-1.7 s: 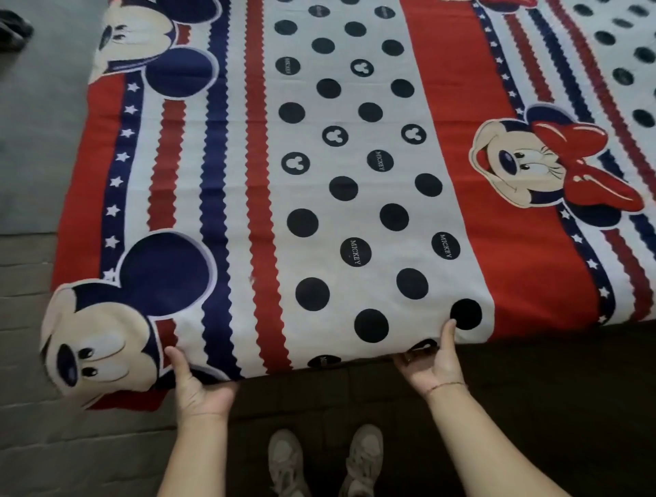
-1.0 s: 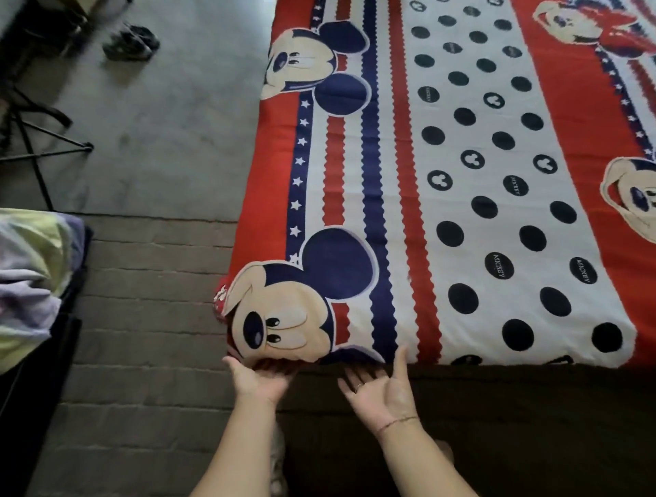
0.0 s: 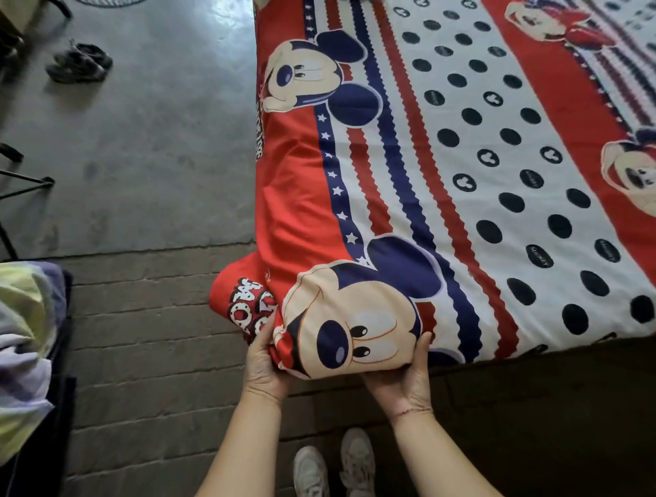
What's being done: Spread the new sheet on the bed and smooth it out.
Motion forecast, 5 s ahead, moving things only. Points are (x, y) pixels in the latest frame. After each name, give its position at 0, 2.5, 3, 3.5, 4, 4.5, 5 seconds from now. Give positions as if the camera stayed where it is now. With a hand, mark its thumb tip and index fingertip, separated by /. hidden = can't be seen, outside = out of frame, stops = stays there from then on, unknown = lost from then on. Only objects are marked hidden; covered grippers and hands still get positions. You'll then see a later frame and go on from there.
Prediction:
Mickey Mouse bed sheet: (456, 179) hidden (432, 109) (433, 105) (434, 136) (437, 97) (413, 65)

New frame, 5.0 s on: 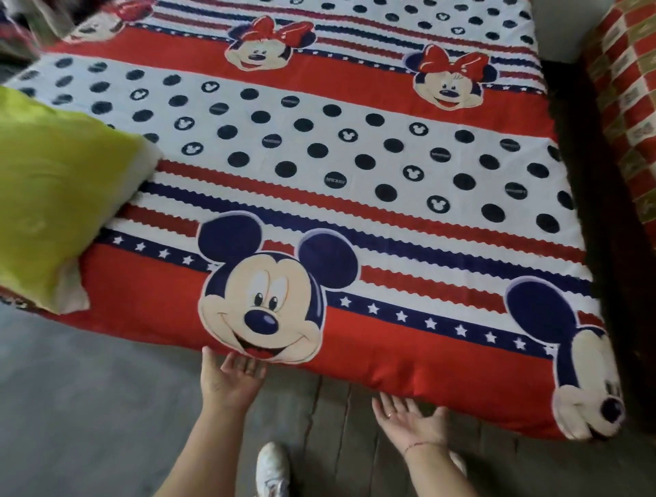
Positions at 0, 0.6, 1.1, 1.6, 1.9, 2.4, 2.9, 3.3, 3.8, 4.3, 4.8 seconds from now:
Mickey Mouse bed sheet: (328, 190) (295, 186) (299, 188) (296, 151) (265, 137) (175, 152) (158, 133) (199, 133) (126, 91) (34, 68) outside
left hand: (215, 338)/(246, 339) (163, 320)/(214, 296) (160, 305)/(214, 292) (139, 324)/(153, 339) (71, 295)/(96, 301) outside/(29, 275) outside/(15, 245) outside/(36, 268) outside outside outside
right hand: (442, 398)/(401, 392) (399, 346)/(356, 335) (365, 332)/(353, 327) (363, 337)/(323, 353) (253, 316)/(223, 325) (112, 285)/(150, 297) (111, 255)/(156, 260) (163, 284)/(155, 297) (112, 319)/(65, 307) (25, 285)/(26, 280) outside/(11, 243)

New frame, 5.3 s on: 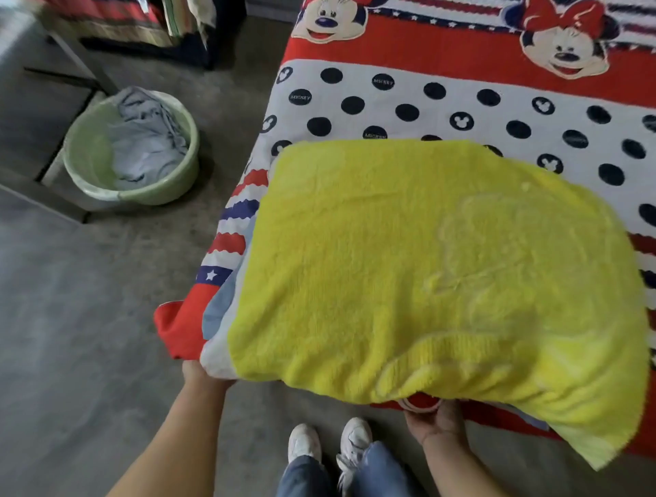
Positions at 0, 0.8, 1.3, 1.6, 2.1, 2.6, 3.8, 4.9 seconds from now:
Mickey Mouse bed sheet: (477, 113) (360, 99) (337, 113) (308, 115) (329, 108) (324, 80) (377, 57) (386, 57)
left hand: (218, 329)/(221, 333) (175, 324)/(186, 331) (191, 321)/(192, 322) (183, 274)/(183, 282) (217, 231)/(229, 257) (236, 179)/(243, 222) (269, 120)/(273, 134) (294, 118)/(295, 131)
right hand: (436, 359)/(419, 362) (205, 350)/(221, 353) (222, 323)/(219, 324) (216, 346)/(184, 339) (237, 354)/(233, 337) (235, 337)/(247, 316) (230, 267)/(240, 259) (259, 234)/(262, 242)

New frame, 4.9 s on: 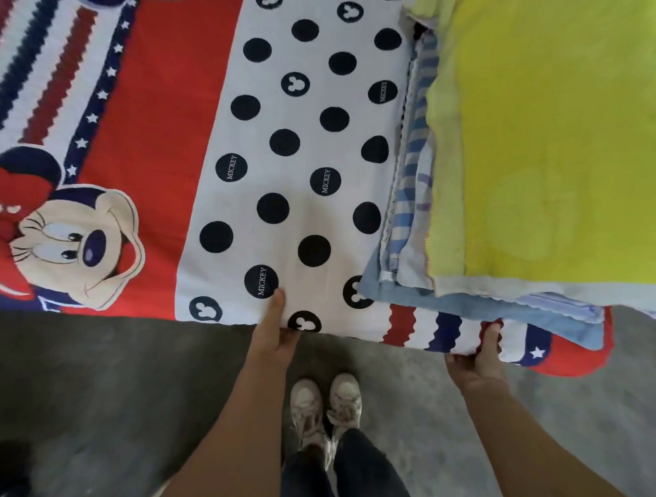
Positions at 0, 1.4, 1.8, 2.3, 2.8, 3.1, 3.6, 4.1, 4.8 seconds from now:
Mickey Mouse bed sheet: (215, 154) (70, 110) (71, 115) (73, 108) outside outside outside outside outside
left hand: (288, 289)/(294, 290) (18, 243)/(69, 247) (24, 248)/(65, 247) (31, 260)/(45, 295) outside outside outside outside outside
right hand: (490, 305)/(472, 308) (198, 256)/(221, 264) (176, 258)/(211, 261) (210, 273)/(210, 311) outside outside outside outside/(8, 248) outside

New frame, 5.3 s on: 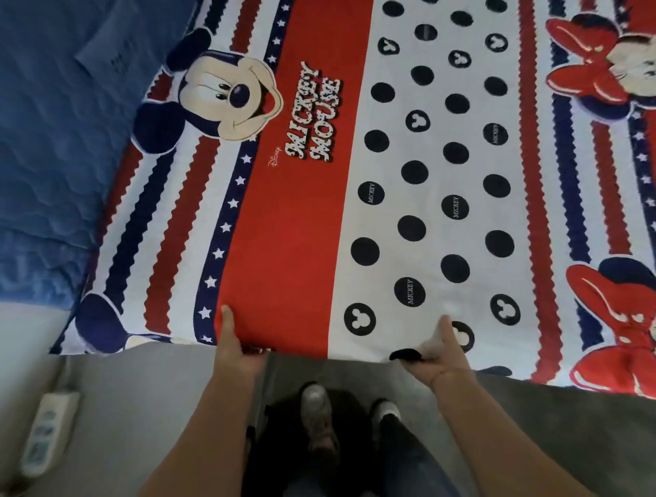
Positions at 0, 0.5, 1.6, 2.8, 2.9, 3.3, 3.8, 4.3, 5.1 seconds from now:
Mickey Mouse bed sheet: (390, 190) (368, 193) (294, 186) (299, 182) (292, 183) (300, 192) (312, 191) outside outside
left hand: (229, 297)/(244, 309) (226, 300)/(242, 294) (95, 276)/(119, 300) (72, 300)/(58, 310) (88, 277)/(78, 282) (123, 264)/(107, 259) (226, 301)/(203, 266) (240, 284)/(207, 254) outside
right hand: (436, 305)/(412, 313) (430, 313)/(422, 312) (287, 288)/(285, 313) (291, 309)/(286, 327) (284, 306)/(283, 326) (289, 306)/(285, 329) (272, 316)/(322, 284) (310, 315)/(356, 272) outside

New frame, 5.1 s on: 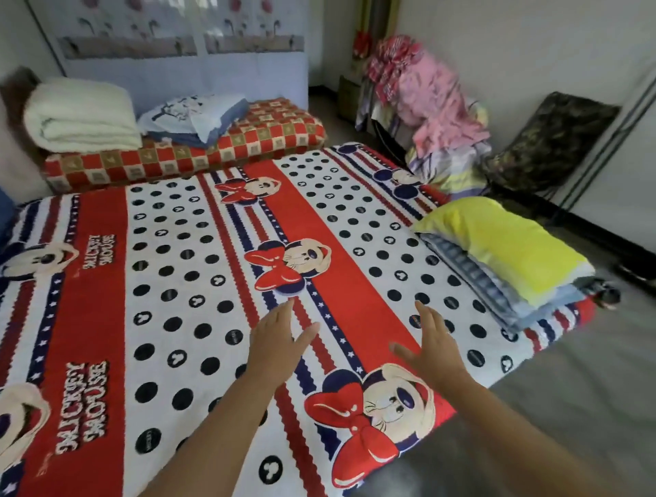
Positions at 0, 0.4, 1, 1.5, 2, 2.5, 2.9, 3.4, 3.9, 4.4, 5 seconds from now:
yellow pillow: (504, 244) (504, 244) (504, 244) (504, 244) (504, 244) (511, 240) (517, 236) (498, 249) (439, 308) (340, 347) (186, 380)
left hand: (317, 318)/(291, 293) (422, 259)/(404, 240) (542, 233)/(514, 221) (516, 214)/(487, 212) (503, 222)/(470, 226) (505, 217)/(474, 234) (510, 218)/(488, 228) (476, 242)/(460, 244) (413, 298)/(392, 297) (307, 355)/(289, 357) (133, 388)/(120, 380)
right hand: (386, 341)/(416, 299) (491, 282)/(524, 255) (594, 243)/(621, 225) (563, 217)/(585, 206) (532, 213)/(544, 209) (519, 217)/(522, 220) (527, 215)/(520, 217) (509, 221)/(506, 219) (449, 265)/(437, 264) (344, 298)/(334, 298) (204, 335)/(210, 330)

